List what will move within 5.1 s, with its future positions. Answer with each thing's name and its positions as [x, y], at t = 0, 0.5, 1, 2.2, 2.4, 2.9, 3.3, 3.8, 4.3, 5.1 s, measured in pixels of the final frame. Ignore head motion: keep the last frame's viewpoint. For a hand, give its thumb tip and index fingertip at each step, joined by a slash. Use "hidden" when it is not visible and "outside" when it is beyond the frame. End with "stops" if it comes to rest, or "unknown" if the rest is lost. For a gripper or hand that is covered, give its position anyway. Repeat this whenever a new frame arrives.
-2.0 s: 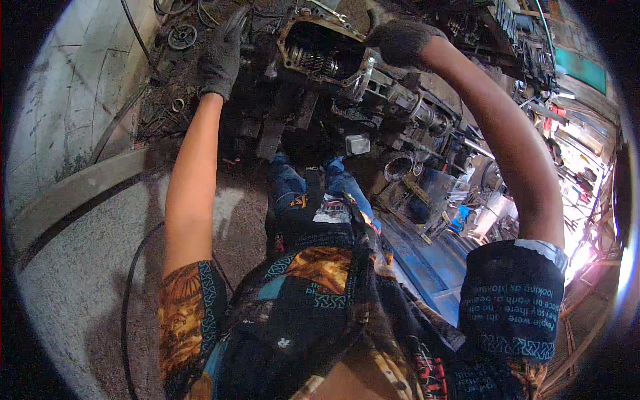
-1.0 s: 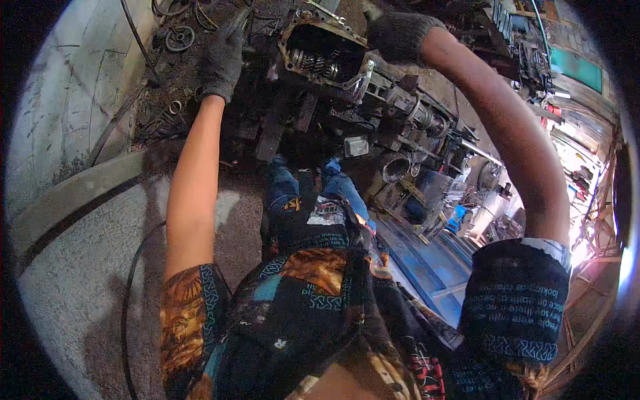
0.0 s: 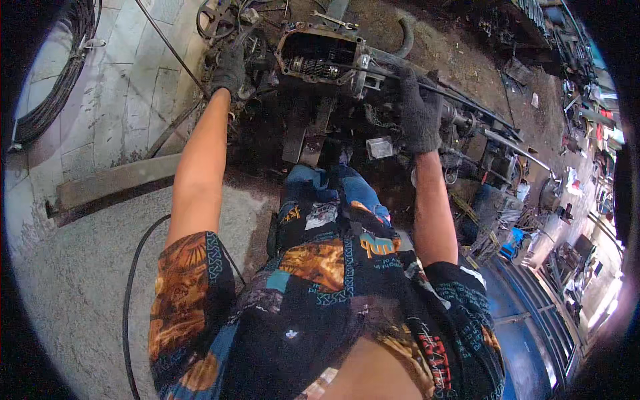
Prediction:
thin dark metal rod: [440, 91] [423, 108] [335, 137] [320, 114] [307, 117] [338, 126] [325, 94] [417, 145] [438, 220] [471, 190]
left hand: [238, 59]/[236, 44] [238, 56]/[235, 52] [271, 39]/[272, 31] [268, 41]/[272, 30] [268, 39]/[270, 33] [271, 38]/[272, 32] [270, 38]/[269, 34] [272, 34]/[271, 26] [286, 58]/[281, 39] [376, 109]/[379, 88]
right hand: [400, 74]/[391, 71] [365, 85]/[366, 83] [322, 90]/[333, 87] [313, 74]/[322, 74] [305, 78]/[317, 76] [317, 89]/[327, 87] [307, 77]/[318, 77] [417, 134]/[413, 122] [438, 219]/[436, 216] [479, 176]/[483, 175]

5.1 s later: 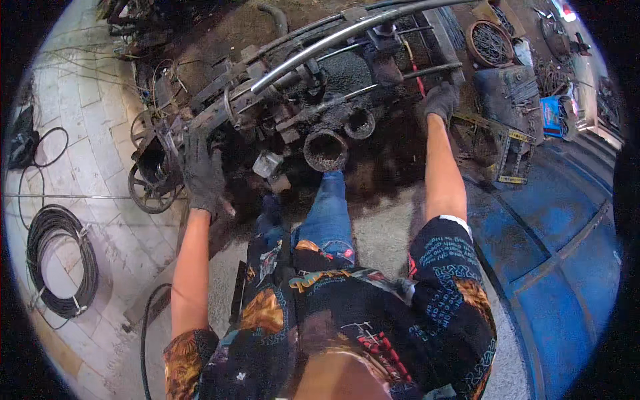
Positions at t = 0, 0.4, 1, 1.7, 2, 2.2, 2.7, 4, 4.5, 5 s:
left hand: [217, 150]/[204, 135] [266, 181]/[260, 178] [300, 175]/[299, 167] [290, 178]/[283, 180] [286, 176]/[279, 178] [281, 174]/[271, 176] [255, 129]/[240, 130] [310, 65]/[289, 71] [282, 59]/[277, 48] [283, 54]/[279, 43]
right hand: [439, 84]/[445, 79] [440, 99]/[448, 93] [394, 82]/[395, 56] [347, 38]/[351, 15] [343, 37]/[343, 14] [359, 28]/[349, 8] [418, 49]/[417, 53] [388, 28]/[390, 36] [390, 29]/[393, 38] [394, 24]/[384, 26]

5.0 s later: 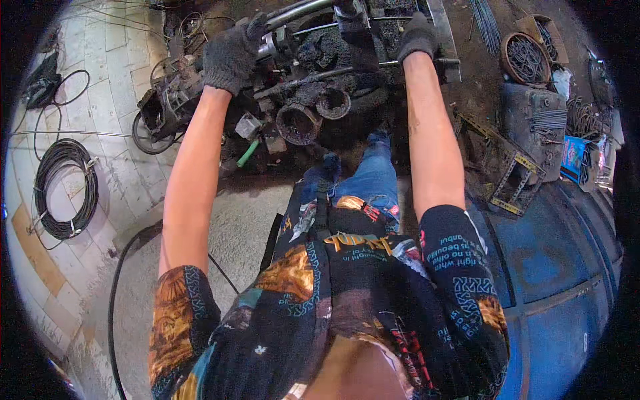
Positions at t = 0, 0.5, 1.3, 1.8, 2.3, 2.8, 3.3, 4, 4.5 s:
left hand: [256, 32]/[256, 21] [260, 38]/[255, 33] [251, 39]/[246, 38] [260, 38]/[257, 37] [256, 40]/[253, 38] [251, 49]/[250, 39] [253, 40]/[251, 39] [250, 54]/[246, 43] [234, 66]/[233, 50]
right hand: [398, 8]/[390, 9] outside [405, 8]/[401, 5] outside outside outside outside [412, 105]/[415, 101] [406, 78]/[410, 77]

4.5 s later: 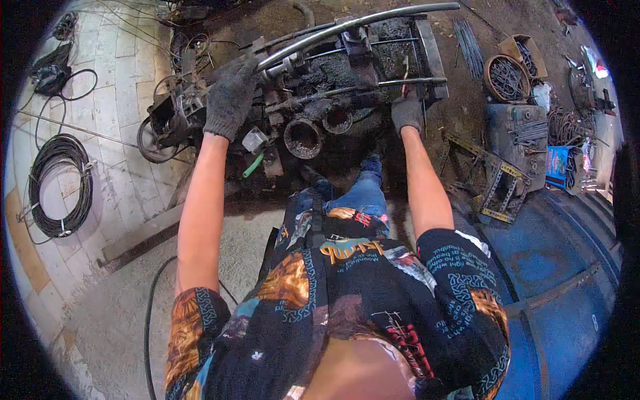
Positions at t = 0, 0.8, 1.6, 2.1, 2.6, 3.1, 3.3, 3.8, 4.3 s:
small red-handled brush: [405, 82] [322, 68] [325, 84] [327, 80] [329, 77] [326, 74] [329, 72] [331, 75] [327, 66]
right hand: [398, 100]/[401, 98] [325, 82]/[331, 87] [325, 96]/[329, 99] [328, 95]/[332, 97] [329, 92]/[332, 93] [327, 92]/[332, 91] [328, 88]/[332, 87] [330, 91]/[337, 93] [326, 81]/[332, 82]

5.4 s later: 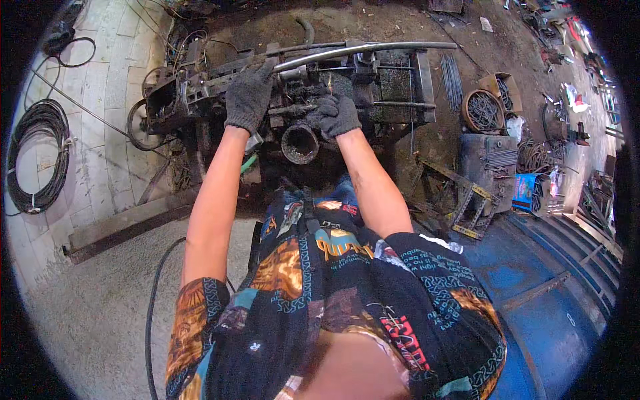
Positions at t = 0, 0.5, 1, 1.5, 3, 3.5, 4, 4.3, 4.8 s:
small red-handled brush: [330, 90] [335, 75] [335, 101] [335, 93] [401, 139] [406, 97] [399, 107] stops
left hand: [272, 77]/[273, 60] [270, 78]/[271, 61] [269, 78]/[269, 63] [269, 78]/[272, 62] [267, 80]/[267, 65] [265, 85]/[261, 68] [246, 104]/[239, 90] [241, 96]/[233, 78] [252, 86]/[244, 66]
right hand: [335, 84]/[335, 93] [334, 85]/[337, 86] [331, 111]/[338, 114] [332, 109]/[338, 107] [405, 149]/[405, 147] [399, 110]/[405, 108] [408, 115]/[414, 109] [372, 34]/[375, 24] [352, 42]/[363, 42]

